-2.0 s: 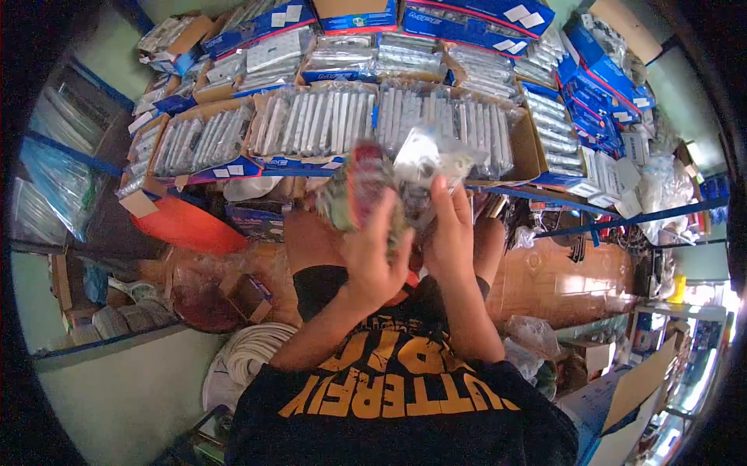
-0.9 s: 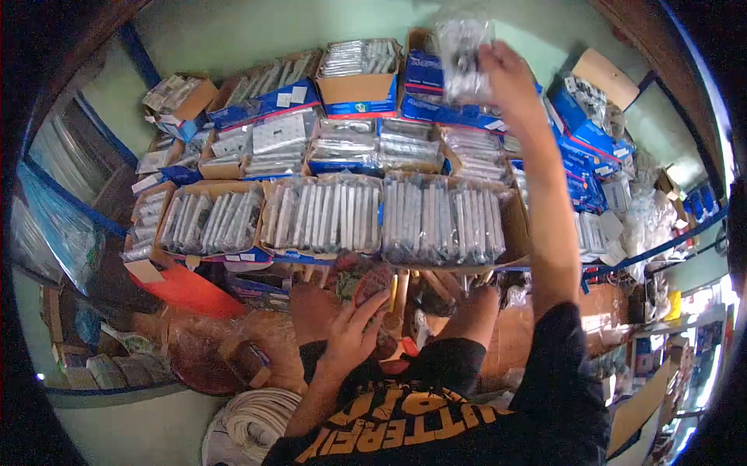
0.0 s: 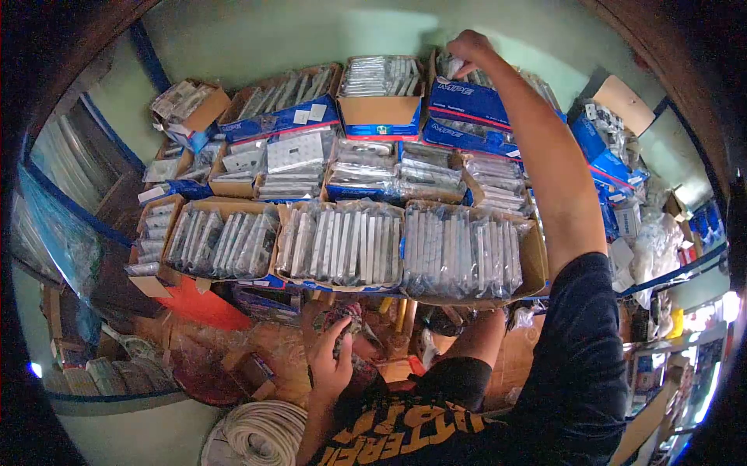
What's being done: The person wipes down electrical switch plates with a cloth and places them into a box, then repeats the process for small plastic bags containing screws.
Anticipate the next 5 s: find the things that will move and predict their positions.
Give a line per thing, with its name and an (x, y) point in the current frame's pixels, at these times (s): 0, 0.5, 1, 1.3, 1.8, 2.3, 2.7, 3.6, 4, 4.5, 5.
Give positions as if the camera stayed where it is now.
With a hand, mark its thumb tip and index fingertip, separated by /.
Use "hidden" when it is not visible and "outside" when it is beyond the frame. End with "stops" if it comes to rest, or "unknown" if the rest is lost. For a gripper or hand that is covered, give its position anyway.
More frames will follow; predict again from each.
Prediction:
red and green patterned cloth: (344, 324) (339, 321) (344, 324) (336, 335) (334, 337) (331, 342) (390, 341) (349, 354) (345, 349) (349, 346) (382, 361)
plastic-wrapped white switch plate: hidden hidden hidden hidden hidden (513, 50) (441, 297) (408, 352) (408, 349) (408, 345) (408, 341)
left hand: (350, 336)/(348, 320) (345, 332)/(343, 317) (348, 335)/(346, 319) (336, 343)/(334, 328) (332, 344)/(331, 328) (322, 349)/(320, 335) (394, 373)/(375, 337) (354, 374)/(355, 366) (347, 373)/(348, 365) (355, 373)/(353, 365) (378, 368)/(378, 357)
right hand: (445, 50)/(455, 58) (436, 57)/(447, 55) (446, 65)/(454, 56) (441, 65)/(452, 64) (455, 73)/(470, 67) (507, 40)/(515, 35) (466, 308)/(474, 307) (384, 353)/(387, 349) (397, 345)/(400, 341) (395, 342)/(397, 337) (427, 339)/(423, 331)

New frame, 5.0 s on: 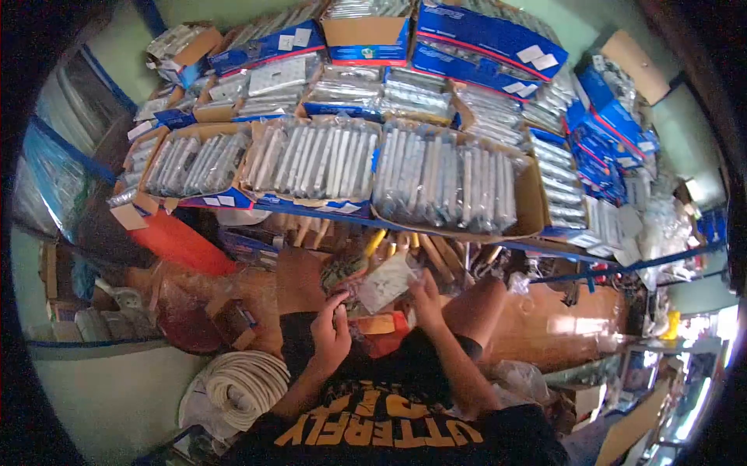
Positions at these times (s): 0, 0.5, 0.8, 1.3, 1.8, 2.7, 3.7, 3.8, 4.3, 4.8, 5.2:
red and green patterned cloth: (347, 297) (429, 275) (413, 253) (407, 260) (406, 257) (342, 253) (309, 261) (308, 257) (317, 256) (319, 260) (323, 261)
plastic-wrapped white switch plate: (385, 283) (451, 269) (458, 275) (444, 276) (468, 279) outside outside outside hidden hidden hidden
left hand: (342, 304)/(343, 292) (436, 322)/(459, 292) (431, 311)/(446, 268) (432, 307)/(417, 249) (427, 318)/(435, 280) (333, 243)/(332, 226) (300, 247)/(300, 236) (300, 244)/(300, 233) (306, 241)/(305, 232) (309, 246)/(308, 238) (309, 245)/(310, 238)
right hand: (405, 283)/(403, 275) (464, 292)/(432, 270) (485, 282)/(449, 255) (476, 285)/(449, 255) (447, 286)/(453, 252) outside outside outside (463, 2)/outside outside (445, 3)/(460, 3)

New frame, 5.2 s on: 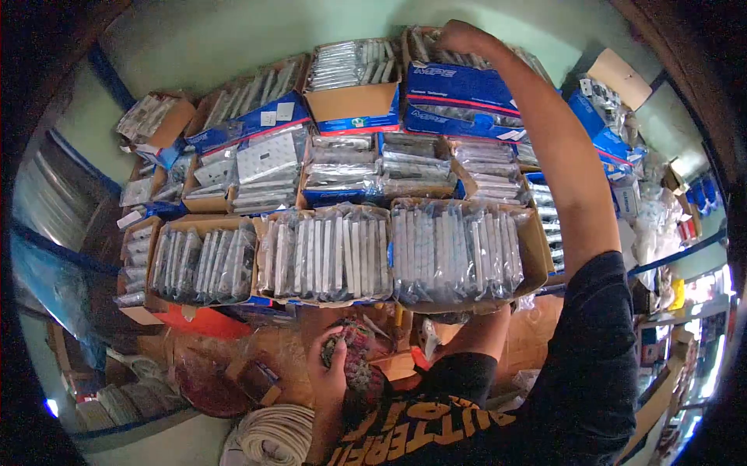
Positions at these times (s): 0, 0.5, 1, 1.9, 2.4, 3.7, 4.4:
red and green patterned cloth: (358, 353) (364, 358) (353, 367) (434, 399) (433, 345) (427, 292) (429, 328)
plastic-wrapped white switch plate: hidden hidden hidden (434, 337) (467, 309) (469, 300) (465, 33)
left hand: (342, 342)/(340, 333) (350, 343)/(347, 333) (338, 357)/(335, 347) (419, 384)/(410, 334) (484, 386)/(478, 345) (454, 350)/(471, 317) (433, 365)/(438, 340)
right hand: (430, 50)/(444, 46) (426, 50)/(445, 51) (450, 41)/(459, 36) (478, 327)/(464, 296) (479, 299)/(438, 289) (471, 324)/(459, 322) (466, 14)/(472, 17)

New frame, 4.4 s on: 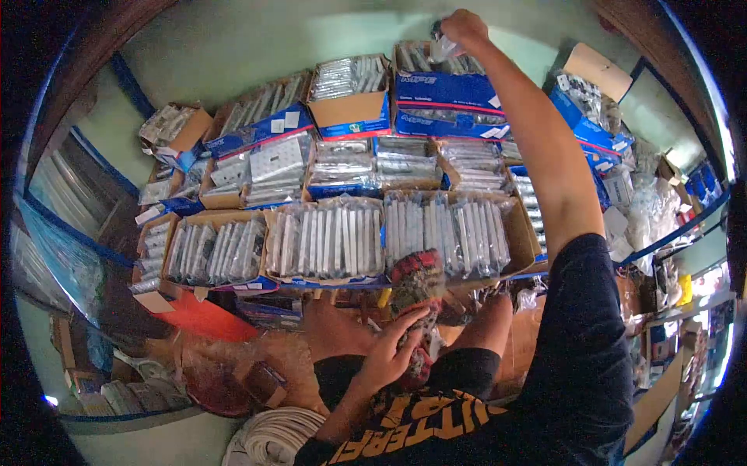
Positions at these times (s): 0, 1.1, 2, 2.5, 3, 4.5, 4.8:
red and green patterned cloth: (417, 297) (409, 296) (407, 299) (402, 304) (404, 304) (437, 306) (428, 296)
plastic-wrapped white switch plate: (444, 44) (436, 62) hidden hidden hidden hidden hidden
plastic-wrapped white switch plate: hidden hidden hidden hidden hidden (476, 304) (474, 323)
left hand: (421, 332)/(425, 309) (405, 333)/(408, 314) (405, 334)/(407, 315) (399, 337)/(401, 318) (401, 337)/(404, 318) (479, 360)/(467, 312) (480, 350)/(466, 289)
right hand: (442, 27)/(449, 29) (428, 58)/(443, 64) (416, 64)/(431, 61) (424, 60)/(443, 62) (446, 62)/(459, 53) (508, 299)/(474, 289) (481, 325)/(447, 317)

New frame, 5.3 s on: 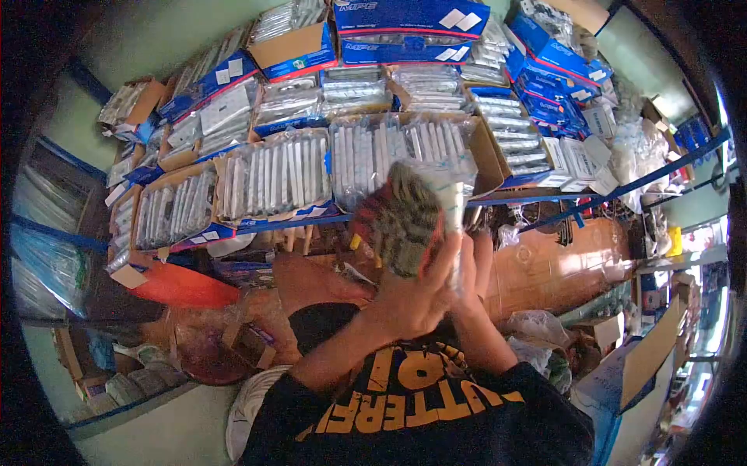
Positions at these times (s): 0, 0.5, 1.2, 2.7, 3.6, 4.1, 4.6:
red and green patterned cloth: (403, 219) (441, 228) (422, 221) (321, 333) (344, 264) (343, 269) (340, 273)
plastic-wrapped white switch plate: (448, 204) (433, 190) (417, 176) (449, 27) outside hidden hidden
left hand: (452, 295)/(445, 235) (442, 279)/(454, 245) (440, 279)/(450, 242) (284, 288)/(280, 279) (350, 260)/(348, 251) (351, 262)/(347, 251) (348, 268)/(344, 254)
right hand: (461, 220)/(433, 204) (438, 236)/(428, 212) (442, 216)/(435, 198) (478, 14)/(482, 34) outside outside outside

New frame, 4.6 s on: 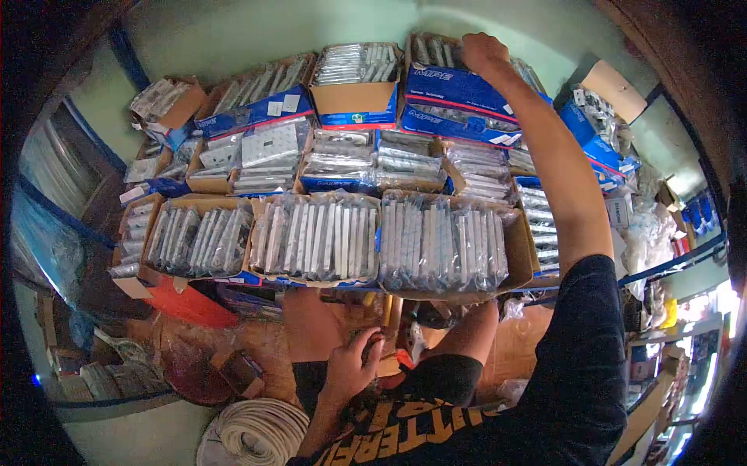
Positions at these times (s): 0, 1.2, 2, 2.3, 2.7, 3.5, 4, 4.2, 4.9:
red and green patterned cloth: (371, 347) (359, 352) (355, 358) (348, 367) (396, 348) (392, 341) (383, 346) (407, 371) (383, 355)
plastic-wrapped white switch plate: hidden (503, 40) (456, 55) (502, 37) (434, 320) (429, 345) (404, 327) (414, 306) (489, 43)
left hand: (381, 344)/(377, 329) (367, 345)/(364, 332) (356, 344)/(356, 334) (340, 341)/(339, 327) (416, 376)/(415, 346) (403, 357)/(380, 316) (378, 354)/(363, 310) (403, 360)/(378, 318) (357, 340)/(375, 327)
right hand: (470, 51)/(472, 48) (518, 33)/(522, 43) (456, 48)/(463, 61) (508, 12)/(485, 34) (460, 309)/(440, 293) (452, 356)/(442, 310) (412, 350)/(417, 298) (426, 315)/(452, 268) (484, 24)/(486, 24)

